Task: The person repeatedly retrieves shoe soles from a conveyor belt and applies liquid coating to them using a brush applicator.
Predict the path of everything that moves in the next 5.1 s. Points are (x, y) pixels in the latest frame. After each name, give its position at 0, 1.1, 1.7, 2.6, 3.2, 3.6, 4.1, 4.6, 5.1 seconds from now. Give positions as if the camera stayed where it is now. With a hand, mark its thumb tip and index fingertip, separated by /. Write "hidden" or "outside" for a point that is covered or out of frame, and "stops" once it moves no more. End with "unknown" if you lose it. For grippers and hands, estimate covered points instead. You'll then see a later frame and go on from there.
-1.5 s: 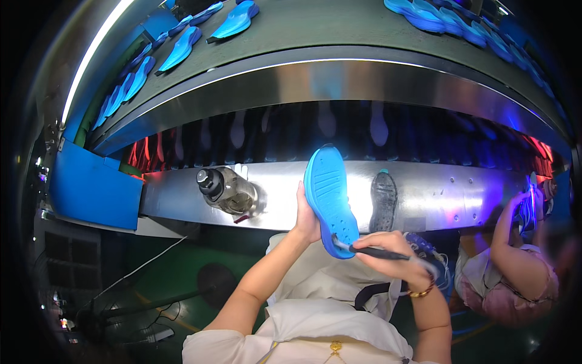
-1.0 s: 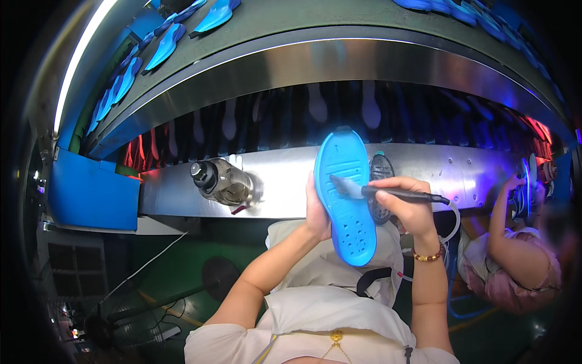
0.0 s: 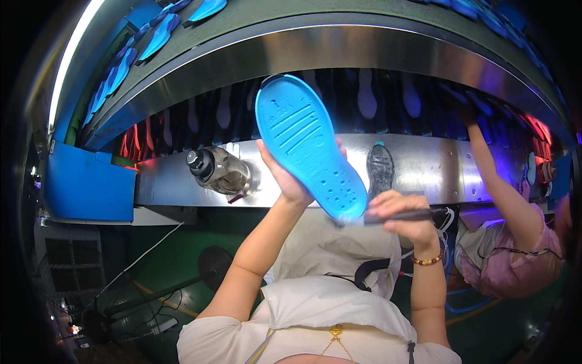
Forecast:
black brush applicator with tube: (396, 217) (396, 235) (396, 204) (376, 224) (385, 232) (390, 207) (398, 213) (390, 235) (413, 218)
blue shoe sole: (309, 148) (355, 196) (330, 171) (325, 159) (315, 153) (347, 125) (367, 151) (386, 180) (366, 187)
left hand: (254, 143)/(321, 122) (331, 174)/(349, 185) (288, 138)/(338, 139) (275, 143)/(331, 134) (265, 135)/(324, 124) (301, 144)/(348, 131) unknown
right hand: (381, 227)/(378, 216) (392, 234)/(384, 224) (388, 210)/(385, 194) (364, 228)/(361, 216) (373, 238)/(368, 226) (383, 213)/(382, 196) (388, 218)/(386, 206) (388, 242)/(378, 234) (406, 226)/(400, 214)

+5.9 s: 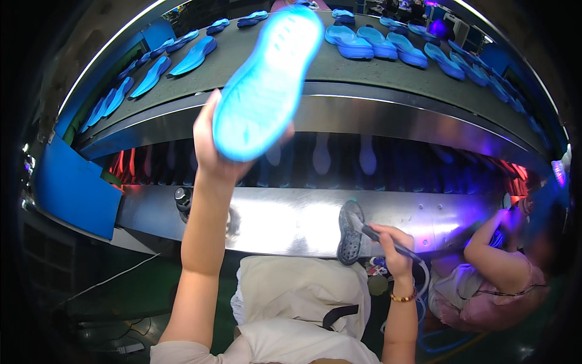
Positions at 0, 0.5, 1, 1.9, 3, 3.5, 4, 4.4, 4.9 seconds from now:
black brush applicator with tube: (382, 238) (364, 159) (364, 154) (366, 195) (328, 240) (339, 249) (344, 260) (354, 276) (348, 256)
blue shoe sole: (268, 84) (229, 50) stops
blue shoe sole: (348, 42) (348, 42) (339, 33) (302, 96) (314, 236) (313, 238) (287, 214) (278, 204) (319, 192)
left hand: (219, 97)/(261, 84) (362, 68)/(341, 41) (361, 57)/(367, 41) (263, 147)/(263, 123) (281, 217)/(320, 216) (277, 213)/(323, 215) (244, 208)/(305, 199) (231, 195)/(294, 186) (273, 207)/(318, 201)
right hand: (377, 234)/(376, 223) (351, 148)/(366, 114) (357, 143)/(361, 117) (358, 190)/(365, 170) (319, 235)/(318, 225) (327, 253)/(322, 242) (339, 265)/(335, 254) (343, 278)/(339, 266) (339, 265)/(337, 253)

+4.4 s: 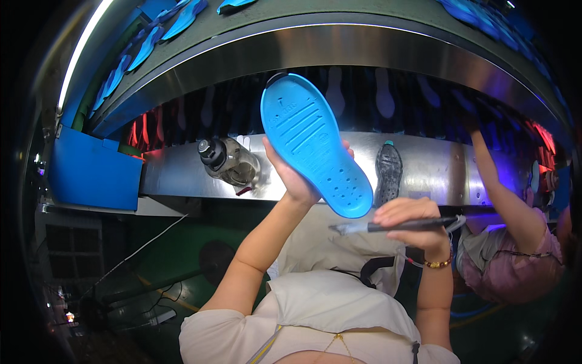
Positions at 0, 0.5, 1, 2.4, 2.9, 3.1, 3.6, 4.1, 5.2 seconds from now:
black brush applicator with tube: (396, 225) (389, 202) (408, 226) (397, 229) (383, 241) (396, 204) (387, 222) (389, 250) (409, 171)
blue shoe sole: (315, 146) (359, 132) (376, 197) (331, 175) (321, 152) (338, 135) (354, 122) (377, 147) (381, 171)
left hand: (261, 140)/(330, 126) (308, 150)/(355, 142) (356, 177)/(371, 187) (287, 145)/(344, 137) (269, 129)/(340, 122) (290, 135)/(351, 123) (312, 138)/(355, 126) (331, 137)/(369, 141) (365, 165)/(374, 174)
right hand: (384, 226)/(380, 213) (380, 212)/(378, 198) (394, 238)/(386, 229) (380, 225)/(377, 213) (381, 246)/(376, 233) (393, 213)/(389, 198) (382, 224)/(380, 206) (382, 251)/(379, 239) (382, 173)/(384, 180)

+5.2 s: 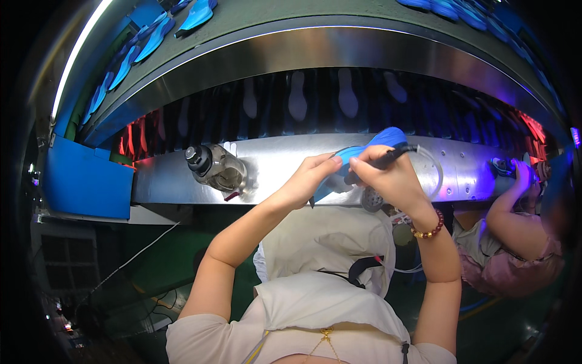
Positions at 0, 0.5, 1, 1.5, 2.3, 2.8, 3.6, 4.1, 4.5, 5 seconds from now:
black brush applicator with tube: (380, 161) (379, 148) (383, 157) (364, 156) (396, 163) (370, 195) (390, 175) (409, 183) (426, 183) (423, 176)
blue shoe sole: (355, 164) (346, 163) (337, 159) (337, 163) (328, 156) (331, 159) (332, 161) (330, 156) (265, 10) (218, 4)
left hand: (340, 160)/(351, 168) (331, 162)/(340, 165) (310, 152)/(331, 154) (320, 156)/(339, 158) (293, 156)/(321, 156) (290, 159)/(322, 159) (289, 158)/(324, 159) (286, 160)/(321, 157) (222, 29)/(266, 8) outside
right hand: (355, 164)/(358, 172) (369, 137)/(370, 151) (376, 145)/(373, 156) (353, 156)/(360, 146) (397, 156)/(384, 151) (380, 189)/(366, 183) (409, 170)/(391, 166) (440, 183)/(422, 176) (454, 188)/(438, 173) (436, 188)/(431, 173)

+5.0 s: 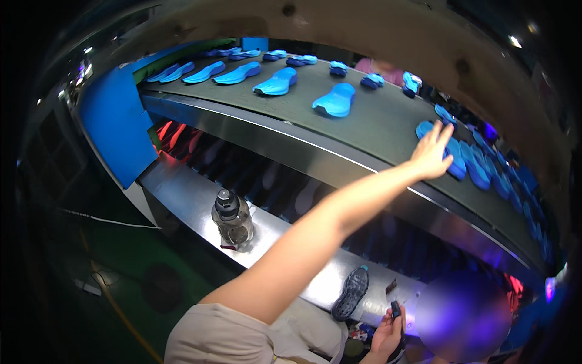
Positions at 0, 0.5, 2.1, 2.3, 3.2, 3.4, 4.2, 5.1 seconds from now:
black brush applicator with tube: (395, 307) (396, 314) (364, 280) (358, 294) (358, 308) (357, 308) (364, 318) (367, 293)
blue shoe sole: (429, 138) (423, 165) (323, 281) (326, 277) (323, 241) (326, 240) (347, 291) (330, 274)
left hand: (450, 161)/(447, 131) (423, 164)/(415, 150) (305, 249)/(339, 271) (308, 246)/(343, 267) (282, 218)/(336, 232) (289, 215)/(341, 232) (343, 268)/(345, 284) (316, 239)/(350, 258)
right hand: (400, 319)/(402, 307) (398, 320)/(396, 312) (346, 292)/(348, 283) (351, 294)/(350, 284) (344, 316)/(347, 306) (347, 316)/(350, 306) (358, 324)/(355, 313) (356, 293)/(358, 283)

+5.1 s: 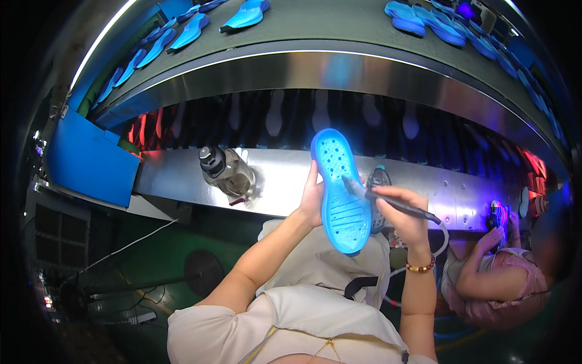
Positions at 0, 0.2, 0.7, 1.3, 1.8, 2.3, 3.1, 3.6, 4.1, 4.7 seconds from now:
black brush applicator with tube: (389, 200) (363, 248) (387, 217) (382, 210) (376, 230) (387, 227) (413, 209) (397, 226) hidden hidden
blue shoe sole: (341, 191) (332, 181) (326, 174) (348, 143) (357, 133) (368, 195) (354, 174) (301, 9) stops
left hand: (310, 159)/(356, 165) (300, 156)/(346, 159) (288, 144)/(340, 142) (316, 149)/(349, 144) (321, 135)/(353, 134) (356, 168)/(362, 184) (327, 159)/(346, 166) (241, 121)/(218, 14) unknown
right hand: (376, 204)/(374, 192) (357, 242)/(355, 234) (370, 230)/(369, 218) (369, 220)/(368, 206) (363, 238)/(360, 228) (388, 232)/(378, 224) (399, 203)/(398, 192) (399, 218)/(395, 216) (389, 206)/(376, 203) (435, 276)/(395, 258)

